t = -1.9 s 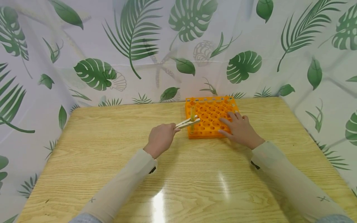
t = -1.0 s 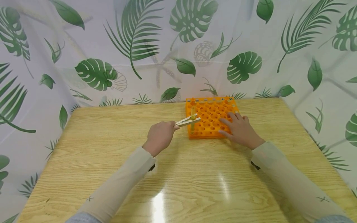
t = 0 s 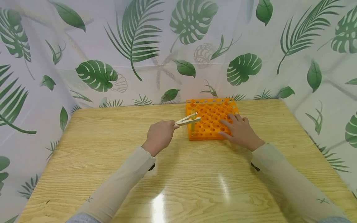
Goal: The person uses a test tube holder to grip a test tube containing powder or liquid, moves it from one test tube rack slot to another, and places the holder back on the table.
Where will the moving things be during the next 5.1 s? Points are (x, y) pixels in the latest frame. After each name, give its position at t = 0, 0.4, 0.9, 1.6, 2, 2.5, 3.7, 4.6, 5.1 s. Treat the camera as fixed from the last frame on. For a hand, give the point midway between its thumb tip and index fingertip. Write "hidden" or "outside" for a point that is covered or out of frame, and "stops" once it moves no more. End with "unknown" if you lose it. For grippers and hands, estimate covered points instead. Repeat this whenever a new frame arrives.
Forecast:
wooden test tube holder: (185, 121) (185, 120) (186, 118) (185, 115) (185, 114) (185, 112) (184, 111) (178, 108) (175, 107)
left hand: (182, 129) (182, 128) (182, 126) (182, 124) (181, 122) (181, 121) (180, 121) (174, 120) (173, 119)

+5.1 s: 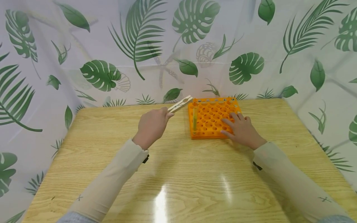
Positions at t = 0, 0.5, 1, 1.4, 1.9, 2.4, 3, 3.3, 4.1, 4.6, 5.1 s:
wooden test tube holder: (177, 106) (173, 105) (167, 107) (161, 107) (157, 107) (148, 112) (137, 116) (134, 117) (126, 122) (124, 126) (123, 128)
left hand: (175, 118) (172, 118) (169, 113) (165, 114) (160, 113) (153, 117) (144, 121) (141, 123) (134, 128) (132, 131) (131, 135)

